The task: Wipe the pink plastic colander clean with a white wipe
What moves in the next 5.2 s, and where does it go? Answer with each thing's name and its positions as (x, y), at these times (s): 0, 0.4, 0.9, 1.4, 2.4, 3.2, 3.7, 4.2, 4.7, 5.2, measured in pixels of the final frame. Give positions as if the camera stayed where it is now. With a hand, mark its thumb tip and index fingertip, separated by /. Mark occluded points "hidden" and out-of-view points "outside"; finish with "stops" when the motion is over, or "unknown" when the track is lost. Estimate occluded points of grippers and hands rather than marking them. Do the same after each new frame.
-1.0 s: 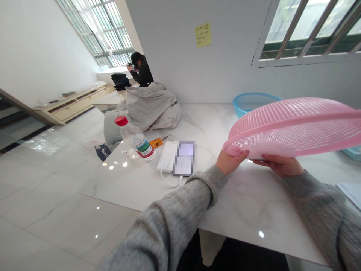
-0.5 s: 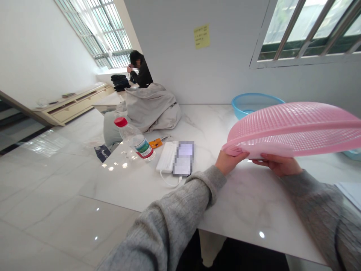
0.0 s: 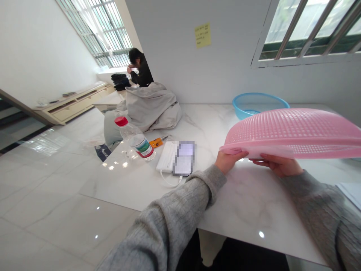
pink plastic colander: (294, 133) (292, 127) (294, 131) (294, 133) (298, 128) (301, 131) (302, 123) (303, 123) (298, 125) (297, 124)
left hand: (251, 152)/(246, 145) (248, 152)/(243, 144) (250, 152)/(245, 142) (250, 152)/(245, 145) (252, 153)/(246, 148) (255, 159)/(251, 154) (246, 155)/(246, 154) (241, 152)/(242, 152) (245, 159)/(246, 157) (243, 152)/(238, 156)

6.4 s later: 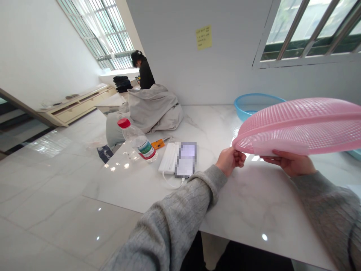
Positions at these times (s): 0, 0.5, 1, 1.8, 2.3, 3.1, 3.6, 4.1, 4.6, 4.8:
pink plastic colander: (302, 126) (295, 135) (296, 129) (295, 124) (280, 137) (289, 133) (298, 132) (278, 139) (280, 134) (282, 134)
left hand: (240, 145)/(241, 153) (239, 140)/(235, 130) (236, 139)/(239, 137) (244, 143)/(242, 144) (231, 140)/(229, 143) (238, 141)/(239, 142) (250, 147)/(248, 147) (233, 140)/(233, 137) (231, 142)/(234, 142) (233, 140)/(236, 142)

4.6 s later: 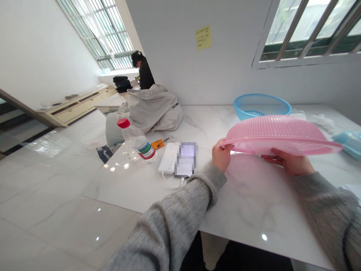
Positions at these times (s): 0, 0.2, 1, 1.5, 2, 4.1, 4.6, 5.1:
pink plastic colander: (279, 135) (281, 135) (294, 128) (293, 127) (293, 125) (284, 141) (284, 145) (290, 139)
left hand: (231, 142)/(234, 142) (232, 141)/(235, 142) (251, 150)/(248, 145) (250, 150)/(246, 145) (248, 148)/(247, 145) (232, 143)/(232, 139) (242, 148)/(236, 136) (240, 146)/(242, 146)
right hand: (269, 148)/(272, 145) (268, 148)/(269, 144) (264, 152)/(260, 151) (268, 146)/(262, 145) (267, 149)/(265, 144) (283, 139)/(284, 135) unknown

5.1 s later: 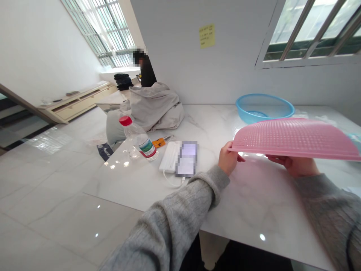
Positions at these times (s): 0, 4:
pink plastic colander: (293, 139) (278, 140)
left hand: (242, 145)/(243, 146) (233, 144)/(231, 135)
right hand: (277, 143)/(276, 141) (283, 137)/(282, 134)

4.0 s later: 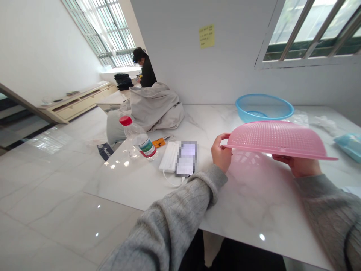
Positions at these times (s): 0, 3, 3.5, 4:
right hand: (282, 137)/(281, 134) (289, 140)/(289, 136) unknown

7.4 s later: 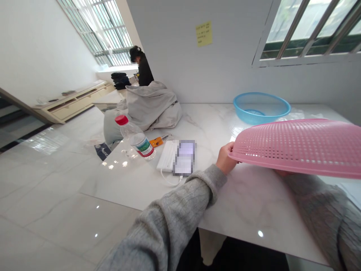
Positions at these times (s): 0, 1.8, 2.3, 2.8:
pink plastic colander: (302, 147) (287, 138) (291, 133) (299, 132)
left hand: (244, 152)/(243, 150) (235, 141)/(232, 139) (238, 141)/(233, 140) (249, 150)/(242, 150)

